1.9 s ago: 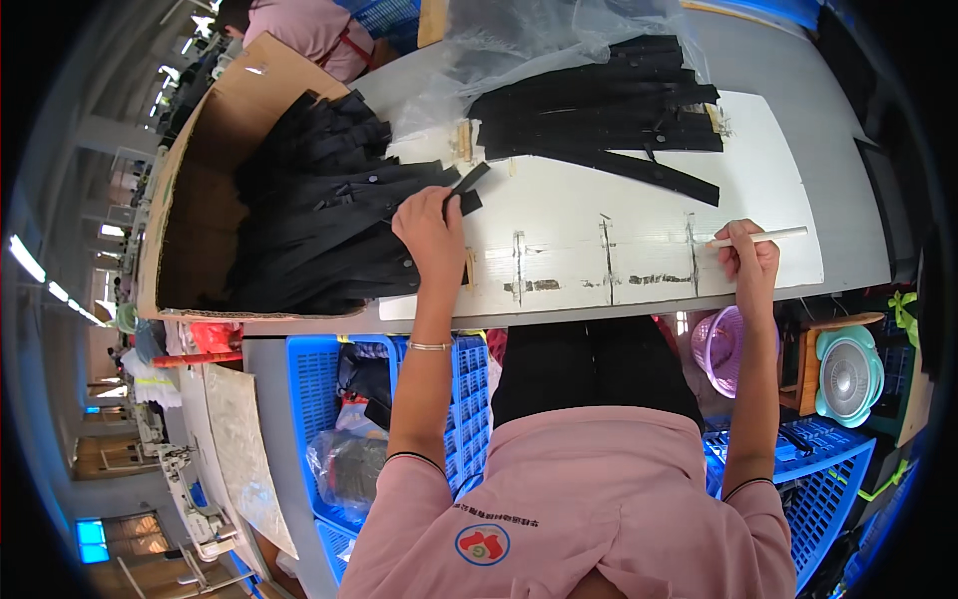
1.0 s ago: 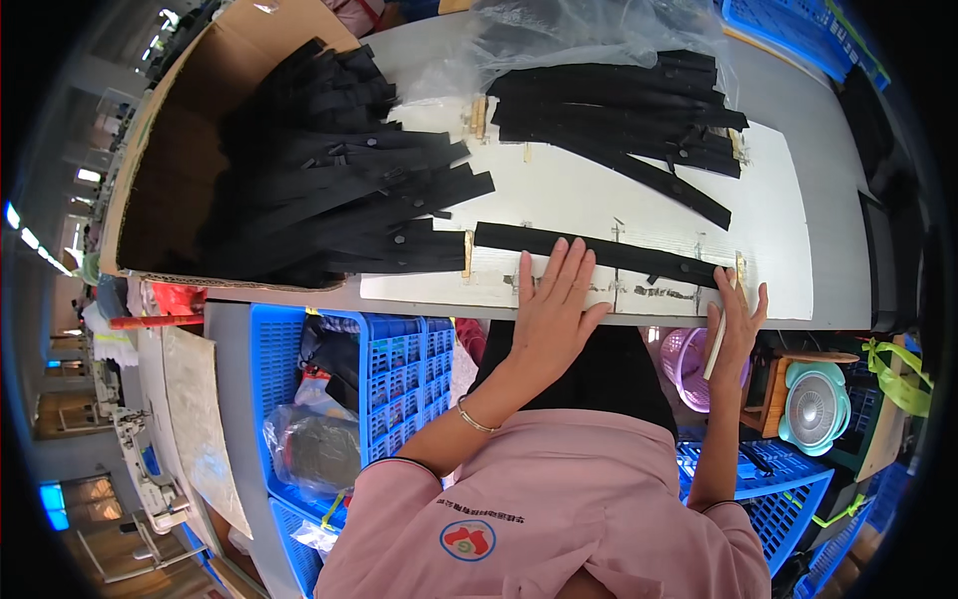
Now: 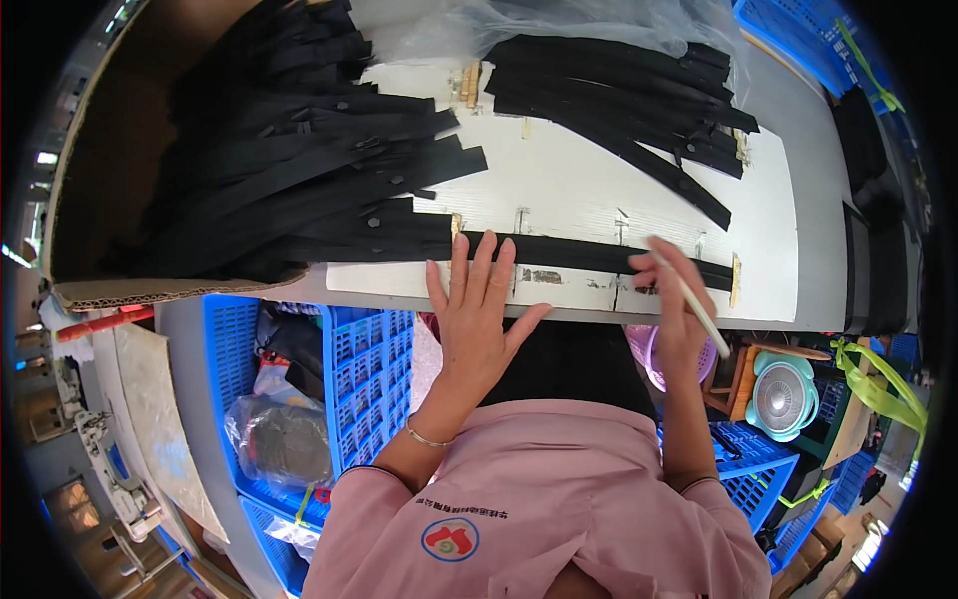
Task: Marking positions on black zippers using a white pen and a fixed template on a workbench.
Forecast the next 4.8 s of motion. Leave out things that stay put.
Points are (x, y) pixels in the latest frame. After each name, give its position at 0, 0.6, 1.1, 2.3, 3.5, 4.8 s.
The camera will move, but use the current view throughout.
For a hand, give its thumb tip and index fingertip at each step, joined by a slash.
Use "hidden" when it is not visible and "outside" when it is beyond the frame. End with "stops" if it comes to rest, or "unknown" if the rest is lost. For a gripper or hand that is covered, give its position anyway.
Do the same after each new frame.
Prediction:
white marking pen: (690, 299) (585, 248) (582, 251) (672, 258) (742, 271) (743, 281)
right hand: (663, 269)/(648, 242) (542, 236)/(537, 233) (538, 246)/(529, 253) (641, 238)/(626, 245) (719, 250)/(700, 261) (720, 267)/(704, 279)

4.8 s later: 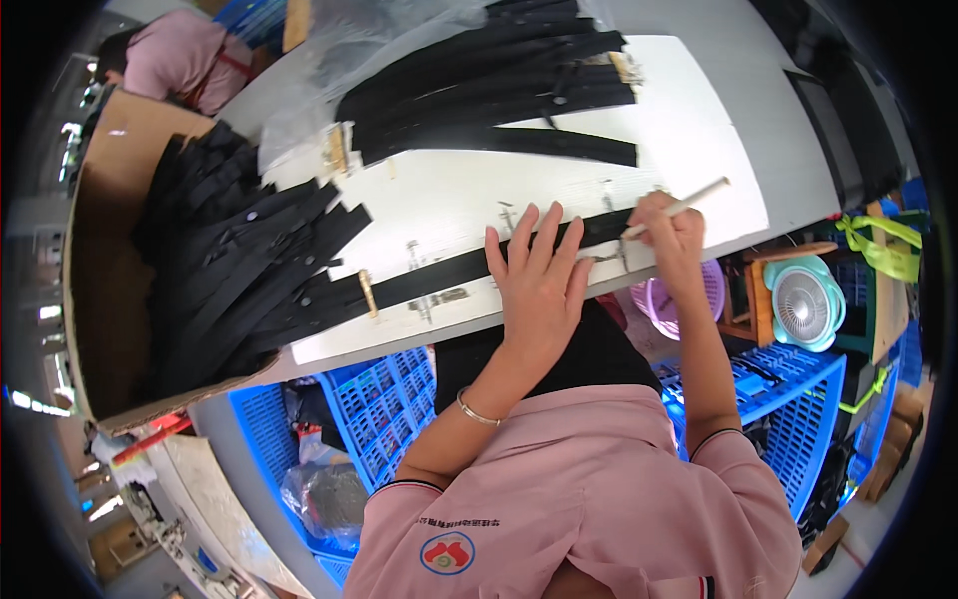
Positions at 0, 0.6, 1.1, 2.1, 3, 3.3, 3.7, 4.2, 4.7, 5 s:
white marking pen: (677, 208) (680, 209) (611, 220) (661, 294) (575, 267) (476, 249) (467, 256) (467, 259) (580, 213) (569, 218)
black zipper: (509, 255) (508, 160) stops
black zipper: hidden hidden (262, 275) (516, 261) (506, 252) stops
left hand: (583, 264)/(577, 226) (402, 238)/(388, 204) (333, 242)/(325, 231) (460, 322)/(430, 286) (452, 310)/(414, 272) (456, 308)/(412, 273) unknown
right hand: (643, 206)/(632, 225) (644, 196)/(628, 203) (591, 195)/(579, 157) (648, 252)/(653, 220) (520, 252)/(510, 240) (432, 260)/(433, 259) (426, 264)/(430, 263) (429, 277)/(436, 278) (534, 215)/(525, 228) (525, 218)/(521, 227)

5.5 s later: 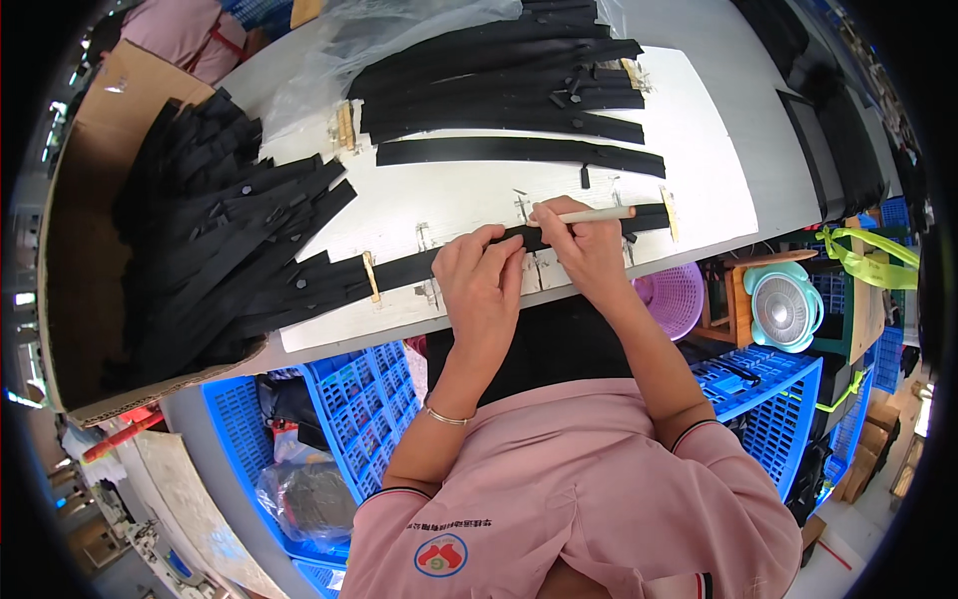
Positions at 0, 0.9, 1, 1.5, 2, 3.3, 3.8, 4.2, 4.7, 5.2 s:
white marking pen: (584, 216) (678, 276) (652, 295) (643, 297) (659, 275) (650, 198) (693, 205) (688, 207) (685, 203) (605, 277)
black zipper: (518, 240) (525, 236) (523, 235) (521, 236) (521, 237) (521, 234) (514, 168) stops
black zipper: hidden hidden hidden hidden hidden hidden hidden hidden (234, 314) (437, 255)
left hand: (517, 255)/(515, 241) (512, 255)/(510, 245) (511, 255)/(508, 244) (507, 254)/(506, 242) (596, 228)/(596, 220) (600, 228)/(598, 212) (573, 199)/(563, 162) (402, 279)/(403, 233) (382, 258)/(376, 248) (577, 258)/(562, 209)
right hand: (539, 212)/(536, 221) (645, 235)/(645, 228) (624, 258)/(627, 248) (627, 246)/(644, 221) (636, 232)/(646, 215) (622, 199)/(618, 216) (660, 190)/(644, 207) (655, 191)/(639, 207) (656, 190)/(639, 199) (592, 257)/(588, 223)

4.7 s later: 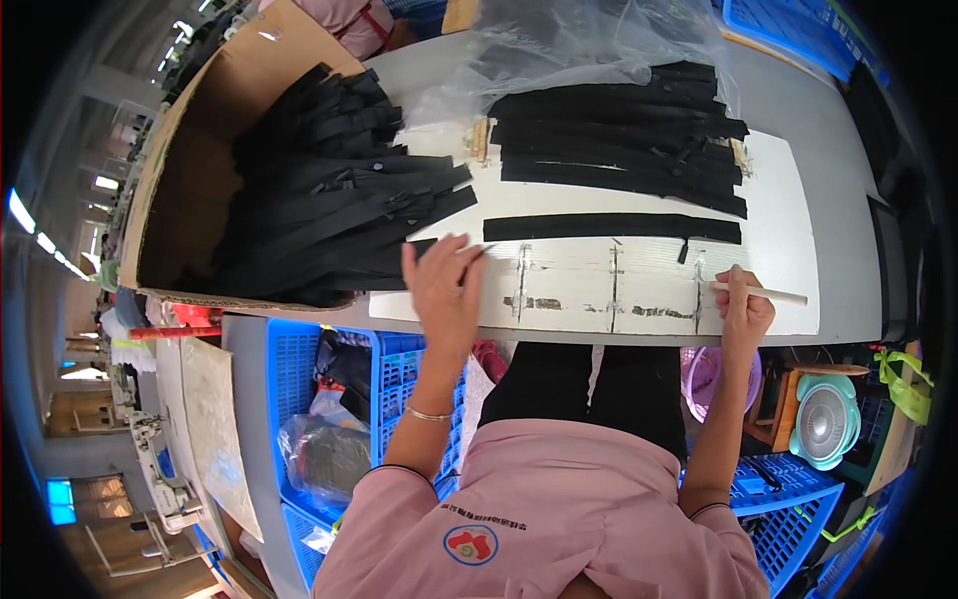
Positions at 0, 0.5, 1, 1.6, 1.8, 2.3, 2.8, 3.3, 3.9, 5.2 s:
white marking pen: (757, 291) (669, 340) (730, 345) (727, 351) (648, 299) (583, 275) (582, 278) (643, 288) (670, 280) (748, 281)
black zipper: (337, 267) (531, 277) (609, 292) stops
left hand: (483, 264)/(481, 254) (650, 316)/(649, 268) (575, 332)/(545, 276) (546, 324)/(523, 275) stops
right hand: (735, 272)/(718, 277) (664, 319)/(668, 286) (718, 322)/(727, 292) (714, 307)/(721, 274) (619, 281)/(606, 263) (543, 268)/(541, 267) (539, 279)/(541, 283) (601, 274)/(588, 284) (637, 264)/(625, 271) (721, 267)/(704, 280)

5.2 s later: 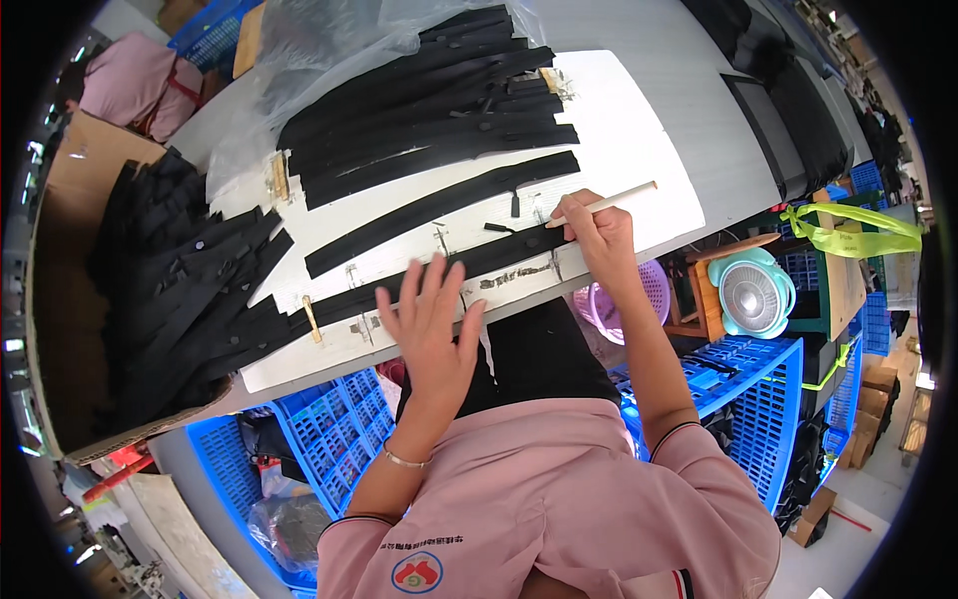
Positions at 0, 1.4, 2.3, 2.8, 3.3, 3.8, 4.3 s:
white marking pen: (602, 204) (587, 211) (619, 205) (621, 208) (619, 210) (612, 210) (576, 285)
black zipper: (449, 270) (443, 267) (439, 211) stops
black zipper: hidden hidden hidden hidden hidden (221, 365) (371, 298)
left hand: (480, 305)/(461, 270) (526, 258)/(522, 234) outside outside (364, 438)/(359, 421) (267, 327)/(265, 315) (491, 283)/(480, 241)
right hand: (565, 202)/(553, 221) (557, 219)/(550, 231) (582, 197)/(567, 213) (582, 198)/(568, 212) (582, 199)/(566, 212) (571, 198)/(558, 204) (537, 246)/(537, 225)

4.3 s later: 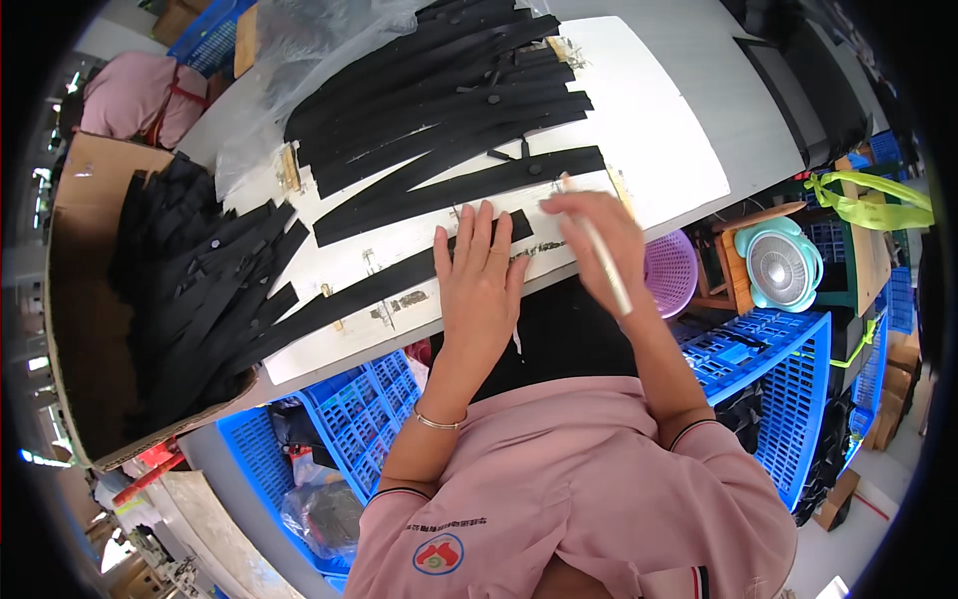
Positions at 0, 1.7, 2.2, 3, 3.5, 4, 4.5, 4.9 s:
white marking pen: (602, 258) (435, 253) (431, 258) (530, 212) (523, 216) (525, 216) (602, 192) (616, 172)
black zipper: (392, 280) hidden hidden (468, 249) stops
right hand: (559, 219)/(558, 196) (394, 266)/(393, 263) (397, 279)/(402, 281) (484, 214)/(480, 226) (479, 222)/(482, 224) (483, 229)/(488, 243) (551, 194)/(543, 214) (578, 170)/(569, 189)

